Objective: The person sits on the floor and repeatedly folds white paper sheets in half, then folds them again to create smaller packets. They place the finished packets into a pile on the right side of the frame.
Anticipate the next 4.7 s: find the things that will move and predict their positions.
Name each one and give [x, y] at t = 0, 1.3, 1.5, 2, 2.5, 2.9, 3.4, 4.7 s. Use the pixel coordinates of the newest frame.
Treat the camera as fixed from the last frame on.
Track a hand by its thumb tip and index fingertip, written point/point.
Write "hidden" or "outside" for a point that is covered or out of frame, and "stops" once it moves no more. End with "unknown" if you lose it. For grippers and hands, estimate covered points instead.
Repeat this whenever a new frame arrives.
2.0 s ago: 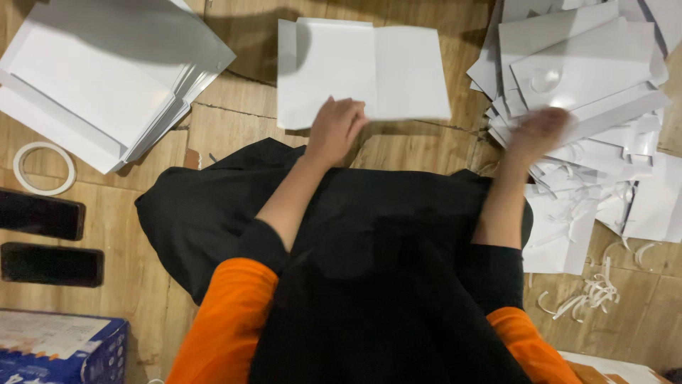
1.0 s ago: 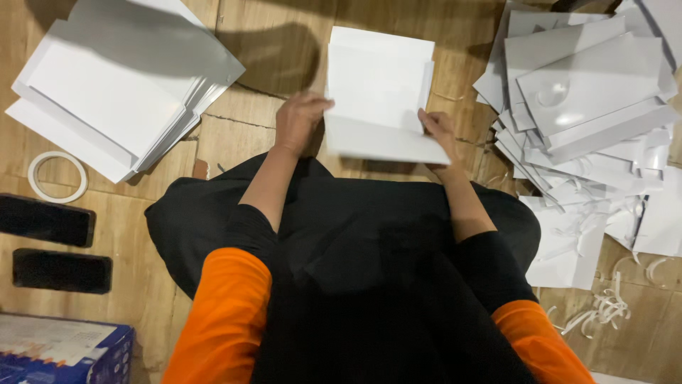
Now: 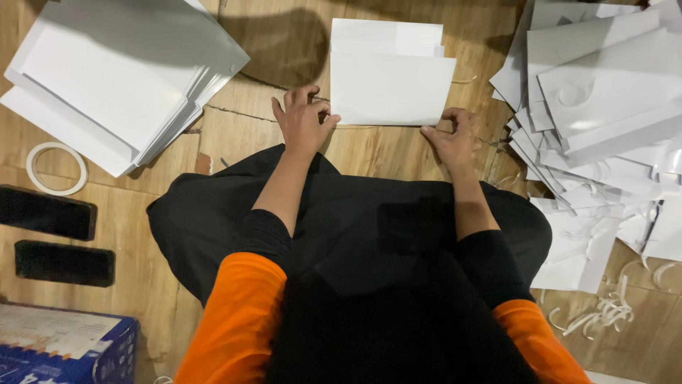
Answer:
white paper sheet with blue printed side: [389, 75] [388, 70] [388, 70] [382, 67] [400, 108] [401, 105] [400, 104] [358, 98]
left hand: [334, 119]/[328, 117] [336, 115]/[329, 116] [335, 117]/[330, 118] [337, 120]/[327, 118] [345, 136]/[344, 105] [342, 135]/[345, 102] [343, 134]/[331, 86] [400, 145]/[396, 113]
right hand: [421, 125]/[444, 113] [427, 117]/[456, 115] [420, 115]/[455, 107] [435, 115]/[471, 102] [354, 109]/[368, 90] [350, 105]/[370, 83] [353, 103]/[372, 80] [403, 136]/[412, 124]

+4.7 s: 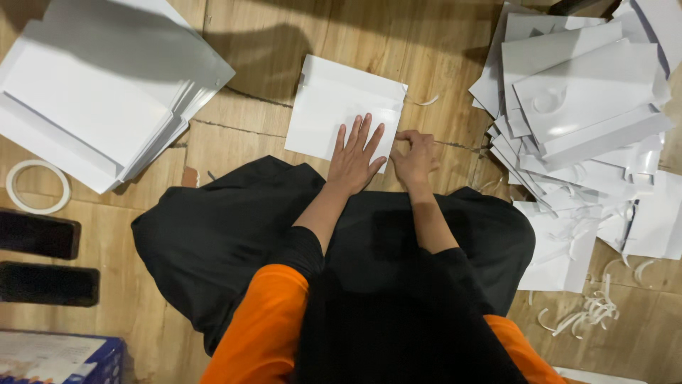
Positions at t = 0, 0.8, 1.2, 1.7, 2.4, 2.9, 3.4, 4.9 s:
white paper sheet with blue printed side: [345, 111] [347, 111] [347, 110] [403, 89] [516, 73] stops
white paper sheet with flaps: [91, 85] [91, 85] [91, 85] [91, 85] [103, 84] [269, 75] [379, 108] [368, 117]
left hand: [387, 156]/[382, 125] [385, 159]/[390, 135] [371, 156]/[381, 119] [328, 104]/[326, 82] [82, 144]/[77, 134] [220, 113]/[210, 69] [355, 171]/[348, 152] [361, 108]/[340, 69]
right hand: [390, 147]/[398, 135] [394, 117]/[420, 115] [379, 173]/[402, 136] [430, 128]/[436, 118] [439, 144]/[443, 135] [305, 169]/[294, 148] [352, 163]/[357, 163] [397, 82]/[398, 78]

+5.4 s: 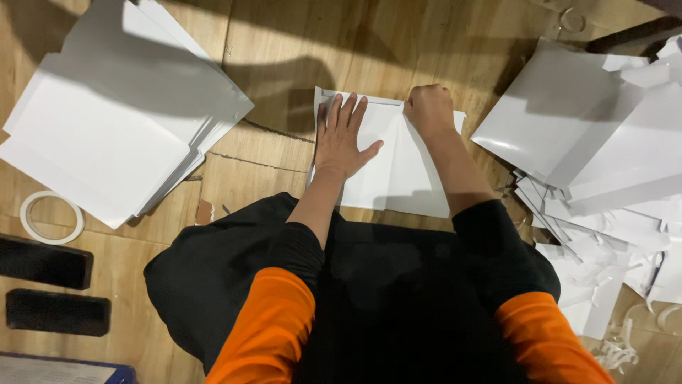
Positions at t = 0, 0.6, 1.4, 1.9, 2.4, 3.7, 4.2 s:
white paper sheet with flaps: [388, 154] [384, 154] [386, 151] [387, 151] [386, 151] [386, 134] [388, 133]
curled white tape backing strip: [407, 103] [421, 102] [509, 82] [580, 67] stops
left hand: [383, 143]/[364, 101] [383, 142]/[363, 101] [385, 142]/[364, 101] [386, 141]/[365, 101] [384, 141]/[364, 100] [390, 158]/[376, 109] [380, 190]/[373, 150]
right hand: [415, 103]/[416, 109] [433, 90]/[423, 95] [450, 122]/[476, 121] [427, 120]/[470, 127] [440, 119]/[464, 123] [409, 186]/[410, 181] [392, 186]/[395, 182]

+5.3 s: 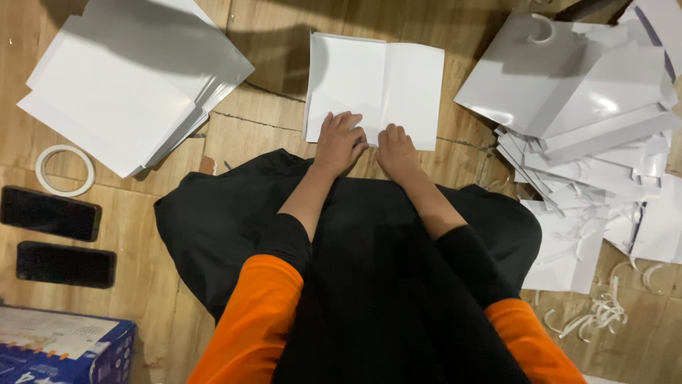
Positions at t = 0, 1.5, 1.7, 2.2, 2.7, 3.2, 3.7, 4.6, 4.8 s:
white paper sheet with flaps: [374, 92] [387, 117] [381, 124] [385, 123] [391, 93] [388, 90] stops
left hand: [368, 145]/[361, 142] [330, 108]/[337, 107] [325, 124]/[333, 119] [330, 129]/[332, 124] [339, 120]/[328, 121] [338, 121]/[328, 121] [341, 121]/[335, 95] [340, 124]/[334, 66] [339, 123]/[333, 65]
right hand: [382, 148]/[384, 140] [430, 115]/[445, 119] [425, 139]/[417, 127] [426, 144]/[425, 139] [422, 134]/[432, 140] [366, 125]/[408, 110] [368, 116]/[389, 79] [344, 77]/[361, 70] [350, 68]/[362, 68]

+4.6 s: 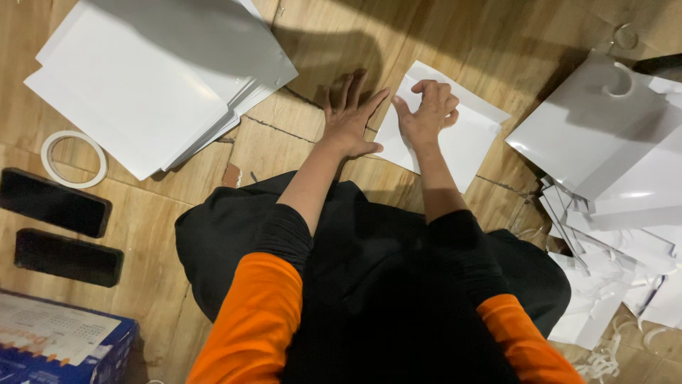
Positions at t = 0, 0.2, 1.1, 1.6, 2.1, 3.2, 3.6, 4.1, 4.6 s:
white paper sheet with blue printed side: [581, 123] [581, 123] [581, 123] [581, 123] [581, 123] [581, 123] [581, 123] [581, 123] [605, 115]
white paper sheet with flaps: [441, 126] [440, 123] [418, 119] [416, 119] [415, 120] [459, 116] [644, 151] stops
white paper sheet with flaps: [147, 75] [147, 75] [147, 75] [147, 75] [147, 75] [147, 75] [147, 75] [147, 75] [183, 40]
pile of folded white paper packets: [623, 192] [623, 192] [623, 192] [623, 192] [623, 192] [623, 192] [623, 192] [623, 192] [667, 190]
left hand: [381, 152]/[387, 88] [381, 151]/[386, 88] [456, 176]/[457, 143] [454, 188]/[463, 163] [452, 178]/[463, 158] [412, 147]/[415, 122] [148, 128]/[85, 130] [131, 127]/[88, 111] [75, 112]/[89, 132]
right hand: [393, 99]/[414, 94] [401, 89]/[414, 92] [460, 162]/[466, 153] [479, 143]/[493, 144] [471, 138]/[496, 147] [477, 156]/[495, 155] [524, 187]/[523, 179] [490, 184]/[496, 176] [521, 182]/[564, 132]

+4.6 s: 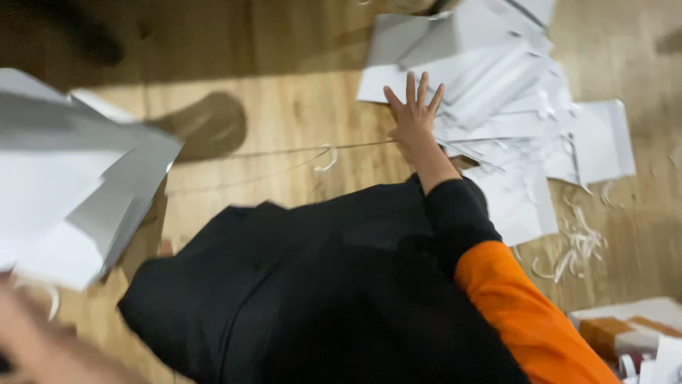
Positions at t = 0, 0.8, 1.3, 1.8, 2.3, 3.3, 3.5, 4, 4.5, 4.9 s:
white paper sheet with flaps: [480, 69] [551, 131] [556, 128] [530, 156] stops
white paper sheet with flaps: [69, 176] [230, 91] [243, 104] [298, 108] [304, 115] [308, 148] [312, 156] stops
pile of folded white paper packets: [474, 83] [511, 127] [511, 125] [522, 142] stops
left hand: [3, 271]/[24, 283] [173, 163]/[148, 140] [204, 168]/[181, 146] [241, 147]/[229, 135] [299, 175]/[296, 164] [293, 129]/[271, 93] [292, 138]/[277, 115] stops
right hand: [389, 138]/[386, 87] [500, 180]/[494, 156] [445, 118]/[464, 94] [412, 114]/[429, 98] [303, 167]/[309, 165] [284, 126]/[281, 104] [309, 123]/[304, 114] [324, 108]/[329, 112] [337, 97]/[340, 101] [339, 96]/[336, 94]

